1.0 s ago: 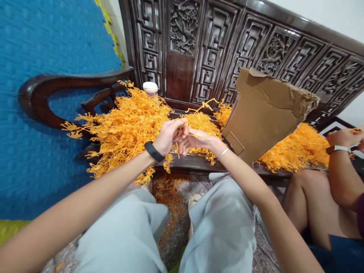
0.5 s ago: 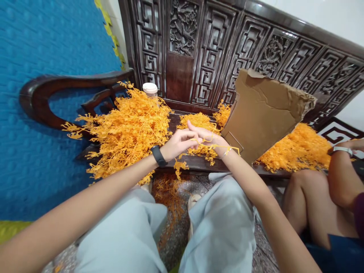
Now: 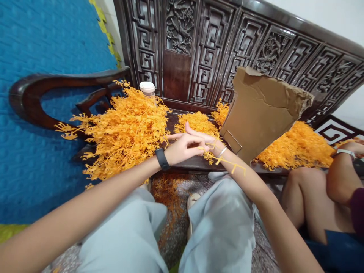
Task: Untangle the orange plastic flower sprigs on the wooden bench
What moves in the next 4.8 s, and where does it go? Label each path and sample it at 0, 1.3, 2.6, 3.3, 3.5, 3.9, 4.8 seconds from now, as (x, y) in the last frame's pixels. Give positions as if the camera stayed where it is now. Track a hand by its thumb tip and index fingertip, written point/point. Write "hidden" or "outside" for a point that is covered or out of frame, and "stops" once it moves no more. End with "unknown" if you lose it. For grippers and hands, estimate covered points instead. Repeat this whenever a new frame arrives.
orange plastic flower sprig: (210, 155) (184, 144) (177, 139) (177, 137) (174, 139) (174, 137) (171, 142)
left hand: (208, 149)/(200, 154) (181, 128)/(184, 136) (184, 134)/(177, 133) (181, 129)/(176, 128) (182, 130)/(176, 129) (180, 130)/(174, 127) (184, 133)/(182, 133)
right hand: (180, 125)/(169, 145) (192, 129)/(188, 138) (182, 141)/(179, 145) (185, 131)/(185, 129) (188, 125)/(189, 125) (183, 131)/(184, 132) (187, 129)/(189, 130)

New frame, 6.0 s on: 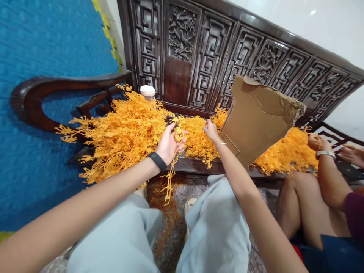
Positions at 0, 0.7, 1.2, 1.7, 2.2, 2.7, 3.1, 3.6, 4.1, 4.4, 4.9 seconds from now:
orange plastic flower sprig: (175, 152) (174, 148) (174, 146) (175, 144) (181, 145) (175, 148) (173, 151) (171, 153) (167, 157) stops
left hand: (175, 122)/(186, 131) (170, 119)/(183, 125) (173, 122)/(180, 125) (183, 127)/(180, 131) (184, 124)/(184, 130) (182, 124)/(183, 134) (178, 124)/(179, 132) (177, 122)/(179, 134) (181, 135)/(179, 145) stops
right hand: (204, 128)/(203, 125) (183, 135)/(188, 136) (179, 136)/(183, 134) (186, 136)/(187, 131) (191, 132)/(192, 131) (190, 131)/(191, 131) (184, 127)/(185, 128) (194, 120)/(194, 122) (206, 130)/(206, 128) (198, 124)/(197, 125) (182, 140)/(182, 140)

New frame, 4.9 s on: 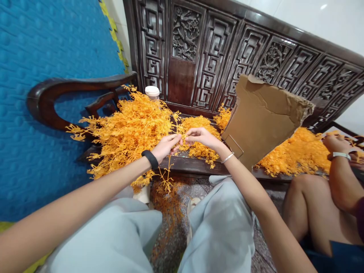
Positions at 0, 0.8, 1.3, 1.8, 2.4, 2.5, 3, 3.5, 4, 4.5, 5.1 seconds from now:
orange plastic flower sprig: (171, 153) (178, 152) (181, 151) (179, 147) (175, 140) (176, 140) (173, 139) (175, 142) (175, 149) (181, 153) (184, 151)
left hand: (183, 135)/(182, 145) (187, 132)/(183, 142) (187, 131)/(184, 140) (181, 127)/(180, 135) (182, 124)/(172, 142) (182, 123)/(173, 140) (177, 124)/(171, 139) (178, 128)/(173, 141) (180, 130)/(176, 138) (182, 132)/(179, 137) (184, 130)/(182, 135)
right hand: (185, 139)/(185, 139) (195, 132)/(196, 133) (193, 128)/(194, 130) (188, 120)/(187, 122) (217, 130)/(215, 128) (215, 130)/(214, 127) (198, 118)/(192, 128) (183, 131)/(184, 132) (191, 129)/(192, 133) (190, 126)/(190, 128) (189, 122)/(189, 124)

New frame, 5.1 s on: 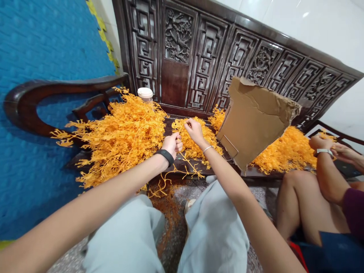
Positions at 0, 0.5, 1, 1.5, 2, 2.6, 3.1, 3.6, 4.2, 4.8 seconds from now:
orange plastic flower sprig: (179, 153) (184, 165) (170, 163) (165, 159) (166, 157) (170, 160) (177, 160) (177, 172) (165, 165) (161, 157)
left hand: (179, 133)/(178, 138) (199, 150)/(192, 161) (182, 141)/(172, 152) (173, 137)/(164, 147) (176, 137)/(166, 147) (180, 141)/(173, 151) (183, 139)/(181, 147) (197, 160)/(187, 172) (187, 158)/(177, 168) (181, 147)/(172, 157)
right hand: (184, 124)/(184, 126) (211, 128)/(209, 129) (208, 129)/(206, 123) (186, 136)/(185, 138) (185, 139)/(186, 140) (189, 132)/(188, 133) (189, 128)/(187, 129) (212, 128)/(210, 128) (207, 131)/(203, 125) (186, 142)/(183, 138)

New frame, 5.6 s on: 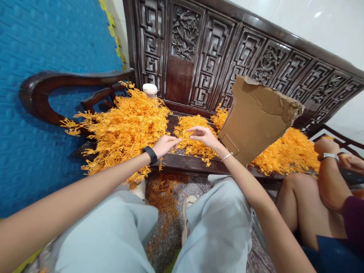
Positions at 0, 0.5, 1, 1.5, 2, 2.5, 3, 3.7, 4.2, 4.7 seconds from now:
orange plastic flower sprig: (163, 152) (163, 152) (159, 151) (165, 151) (184, 150) (185, 158) (202, 150) (175, 149) (166, 150) (172, 150)
left hand: (183, 140)/(176, 149) (182, 138)/(175, 147) (178, 138)/(172, 148) (182, 138)/(178, 146) (187, 131)/(186, 137) (195, 133)/(195, 137) (222, 144)/(210, 153) (189, 144)/(176, 152) (181, 146)/(172, 154) (184, 128)/(181, 135)
right hand: (190, 138)/(188, 133) (185, 142)/(186, 141) (187, 141)/(189, 139) (191, 132)/(193, 132) (193, 123)/(194, 124) (206, 119)/(204, 118) (207, 129)/(207, 127) (196, 133)/(192, 136) (185, 139)/(186, 142) (187, 116)/(188, 121)

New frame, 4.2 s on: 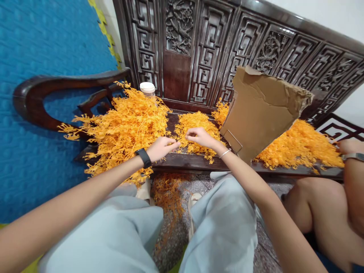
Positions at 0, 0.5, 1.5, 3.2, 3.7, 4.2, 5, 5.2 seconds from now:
orange plastic flower sprig: (166, 149) (173, 149) (178, 146) hidden hidden hidden hidden hidden
orange plastic flower sprig: hidden hidden hidden hidden hidden (136, 125) (134, 105) (119, 90)
left hand: (181, 145)/(173, 153) (184, 126)/(181, 134) (190, 129)/(190, 136) (189, 203)/(187, 195) (175, 150)/(174, 146) (148, 126)/(150, 124) (138, 130)/(141, 122) (142, 133)/(142, 125)
right hand: (186, 137)/(187, 141) (187, 113)/(187, 118) (211, 124)/(210, 120) (168, 134)/(170, 133) (150, 115)/(157, 119) (135, 118)/(140, 122) (132, 92)/(132, 93) (114, 71)/(114, 71)

